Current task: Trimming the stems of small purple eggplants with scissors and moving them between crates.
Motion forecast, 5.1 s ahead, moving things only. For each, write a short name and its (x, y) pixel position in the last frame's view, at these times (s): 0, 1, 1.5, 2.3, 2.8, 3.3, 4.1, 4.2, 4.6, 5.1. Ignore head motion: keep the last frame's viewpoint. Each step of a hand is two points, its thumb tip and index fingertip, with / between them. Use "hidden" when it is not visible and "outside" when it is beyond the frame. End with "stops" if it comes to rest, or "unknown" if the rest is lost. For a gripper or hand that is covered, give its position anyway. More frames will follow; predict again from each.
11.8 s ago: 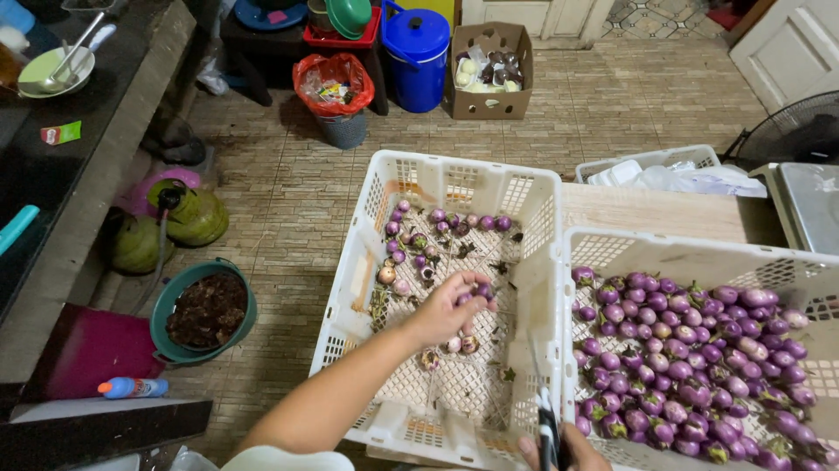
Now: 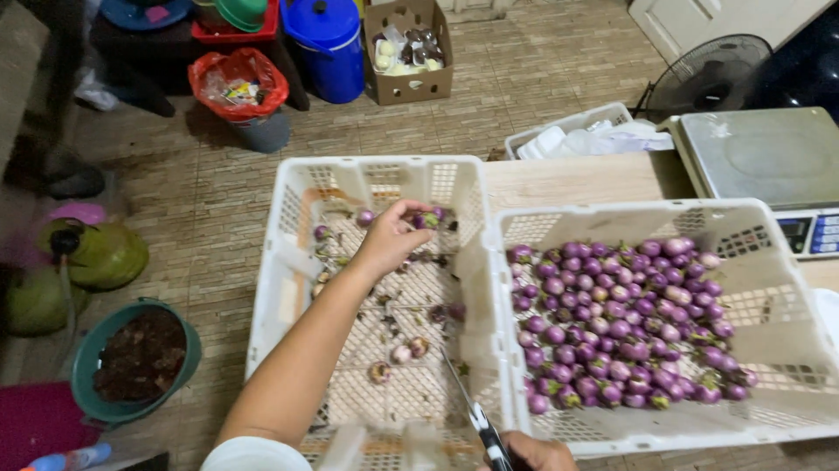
black and white scissors: (481, 421) (769, 323) (752, 325) (701, 383) (562, 398) (547, 374) (671, 284) (685, 297) (692, 309) (686, 315)
small purple eggplant: hidden hidden (625, 313) (666, 372) (524, 415) (468, 427) (570, 367) hidden hidden hidden
left hand: (433, 235)/(431, 213) (577, 335)/(581, 324) (626, 337)/(620, 311) (696, 400)/(646, 361) (551, 424)/(514, 417) (492, 435)/(459, 414) (584, 378)/(547, 339) (585, 368)/(564, 330) (542, 386)/(541, 383) (557, 390)/(567, 368)
right hand: (492, 466)/(499, 461) (754, 349)/(747, 352) (743, 351)/(732, 349) (712, 430)/(708, 380) (589, 442)/(599, 394) (568, 409)/(559, 387) (670, 311)/(661, 314) (686, 323)/(678, 327) (693, 332)/(682, 338) (686, 339)/(678, 340)

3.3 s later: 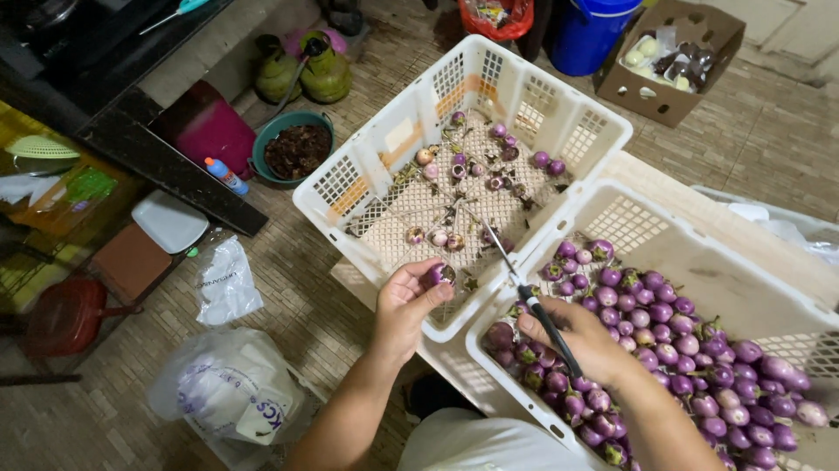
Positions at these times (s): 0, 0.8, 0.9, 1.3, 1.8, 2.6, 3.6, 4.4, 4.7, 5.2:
black and white scissors: (528, 298) (721, 344) (727, 377) (726, 399) (713, 397) (596, 350) (704, 353) (592, 323) (536, 292) (547, 290)
small purple eggplant: (439, 276) (551, 307) hidden hidden hidden hidden hidden hidden hidden hidden
small purple eggplant: hidden hidden hidden hidden hidden hidden hidden (544, 282) (488, 270) (499, 277)
left hand: (449, 293)/(441, 266) (554, 321)/(553, 274) (564, 329)/(576, 292) (520, 342)/(523, 343) (530, 354)/(555, 354) (564, 332)/(560, 313) (531, 324)/(541, 307) (550, 298)/(548, 269) (496, 285)/(489, 268) (504, 283)/(497, 271)
right hand: (519, 324)/(530, 326) (694, 359)/(684, 368) (703, 392)/(693, 400) (704, 411)/(689, 418) (689, 410)/(682, 414) (580, 377)/(617, 370) (677, 374)/(688, 374) (574, 356)/(609, 349) (546, 335)/(574, 324) (565, 335)/(592, 320)

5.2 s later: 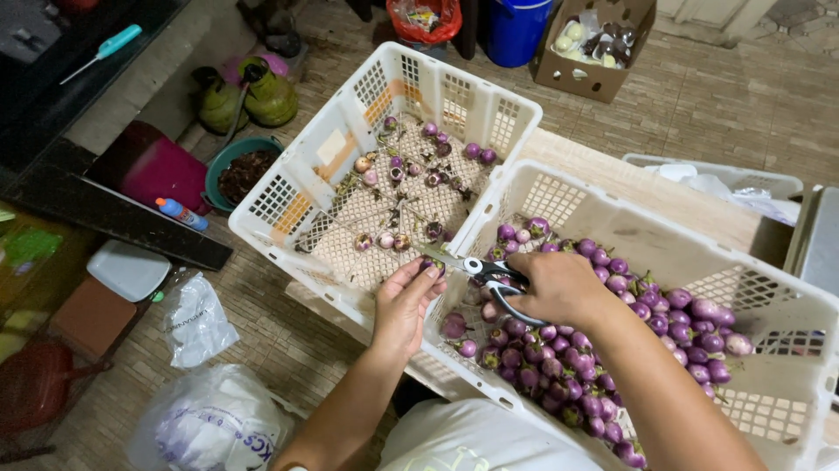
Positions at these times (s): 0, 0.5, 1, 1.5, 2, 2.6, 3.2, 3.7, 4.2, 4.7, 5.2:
black and white scissors: (478, 270) (513, 236) (637, 305) (601, 315) (586, 314) (589, 315) (660, 309) (649, 306) (621, 314) (589, 314) (589, 315)
small purple eggplant: (431, 266) (486, 306) hidden hidden hidden hidden hidden hidden hidden hidden hidden
small purple eggplant: hidden hidden hidden (548, 259) (556, 271) (559, 276) hidden hidden hidden hidden hidden
small purple eggplant: hidden hidden hidden hidden hidden hidden hidden hidden (552, 255) (560, 275) (554, 272)
left hand: (435, 270)/(431, 260) (486, 312)/(491, 283) (531, 352)/(539, 350) (546, 273)/(554, 247) (558, 285)/(555, 266) (566, 281)/(556, 267) (520, 357)/(524, 356) (519, 360)/(516, 341) (551, 276)/(559, 248) (565, 287)/(564, 268) (557, 282)/(560, 268)
right hand: (498, 308)/(524, 290) (512, 281)/(539, 268) (609, 324)/(620, 333) (580, 335)/(612, 346) (562, 338)/(601, 343) (575, 349)/(599, 354) (631, 334)/(639, 351) (623, 328)/(630, 352) (594, 343)/(614, 340) (567, 347)/(597, 346) (575, 339)/(595, 353)

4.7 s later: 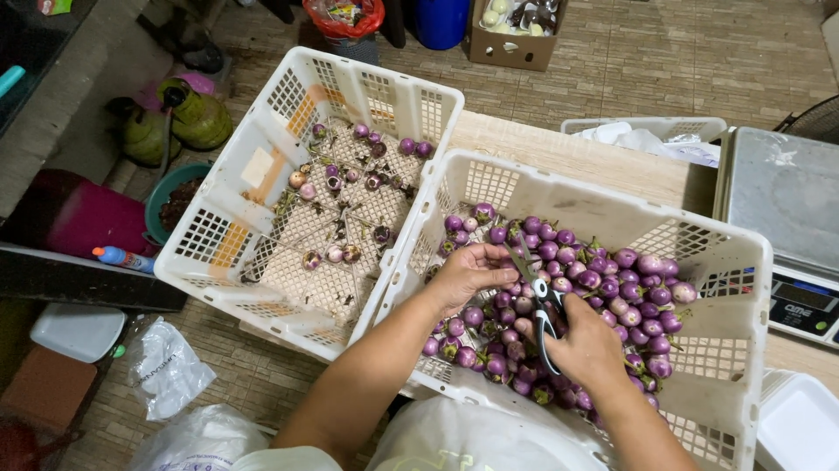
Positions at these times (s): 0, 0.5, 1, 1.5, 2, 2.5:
black and white scissors: (541, 294) (541, 296) (541, 299) (577, 279) (445, 242) (711, 288)
left hand: (512, 274)/(509, 255) (505, 270)/(507, 254) (506, 273)/(507, 256) (512, 284)/(523, 258) (490, 344)/(495, 327) (450, 241)/(466, 215)
right hand: (525, 333)/(555, 324) (531, 323)/(554, 332) (527, 327)/(555, 339) (552, 303)/(565, 318) (451, 269)/(473, 236) (678, 284)/(674, 302)

